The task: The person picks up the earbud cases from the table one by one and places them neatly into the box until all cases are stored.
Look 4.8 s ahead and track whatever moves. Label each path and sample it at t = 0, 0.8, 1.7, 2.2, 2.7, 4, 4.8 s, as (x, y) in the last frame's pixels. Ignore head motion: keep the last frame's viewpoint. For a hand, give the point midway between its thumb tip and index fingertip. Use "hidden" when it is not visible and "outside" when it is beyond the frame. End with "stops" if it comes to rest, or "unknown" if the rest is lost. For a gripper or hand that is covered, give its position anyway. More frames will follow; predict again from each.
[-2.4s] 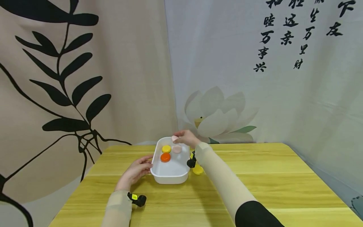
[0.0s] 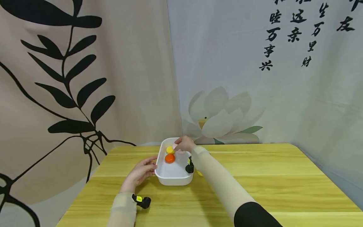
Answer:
pink earbud case: (175, 147) (177, 156) stops
right hand: (171, 147) (172, 149) (178, 136) (198, 137) (203, 148) (200, 155) (201, 154)

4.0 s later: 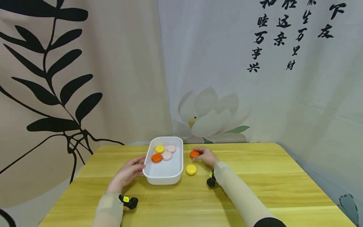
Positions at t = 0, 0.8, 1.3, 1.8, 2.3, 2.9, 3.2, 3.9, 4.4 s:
orange earbud case: (195, 154) (195, 154) (197, 152) (196, 147) (198, 145) (198, 141) (197, 140) (195, 138) (193, 137)
right hand: (190, 154) (190, 153) (192, 151) (191, 146) (193, 143) (193, 141) (192, 140) (190, 138) (187, 136)

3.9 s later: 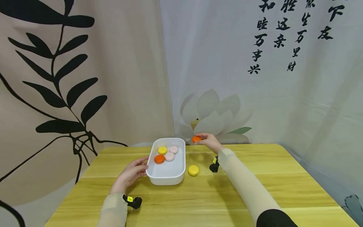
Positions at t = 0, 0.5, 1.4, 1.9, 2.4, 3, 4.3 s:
orange earbud case: (197, 139) (195, 137) (189, 134) (185, 133) (183, 135) (181, 139) (176, 145)
right hand: (192, 139) (190, 137) (184, 134) (180, 133) (178, 135) (176, 139) (172, 146)

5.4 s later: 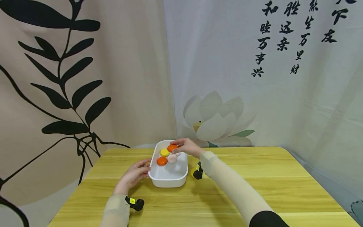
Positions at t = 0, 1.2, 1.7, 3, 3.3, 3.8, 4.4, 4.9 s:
orange earbud case: (172, 148) (166, 151) (163, 151) (161, 156) (160, 156) (160, 156) (159, 159) (166, 176)
right hand: (168, 148) (161, 151) (158, 152) (157, 157) (156, 156) (154, 157) (153, 159) (154, 160)

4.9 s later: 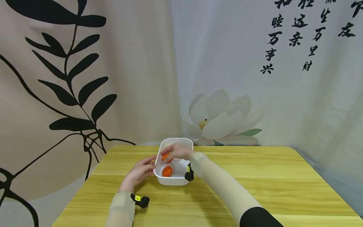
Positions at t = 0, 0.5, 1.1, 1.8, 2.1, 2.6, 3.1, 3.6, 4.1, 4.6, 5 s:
yellow earbud case: (201, 173) (201, 173) (201, 173) (201, 173) (201, 173) (201, 173) (202, 172) (202, 172) (201, 171) (203, 167) (202, 163)
right hand: (159, 158) (160, 158) (169, 145) (194, 145) (196, 155) (197, 165) (196, 170) (196, 171) (195, 170) (197, 166) (197, 162)

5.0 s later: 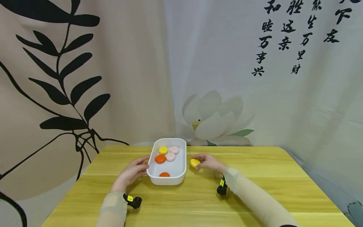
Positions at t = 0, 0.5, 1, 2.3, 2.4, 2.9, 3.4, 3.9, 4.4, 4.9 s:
yellow earbud case: (195, 163) (194, 160) (195, 158) (193, 151) (193, 150) (193, 147) (191, 144) (188, 143) (185, 140) (181, 141)
right hand: (190, 162) (190, 159) (190, 158) (189, 150) (189, 150) (188, 147) (187, 144) (184, 143) (180, 140) (176, 141)

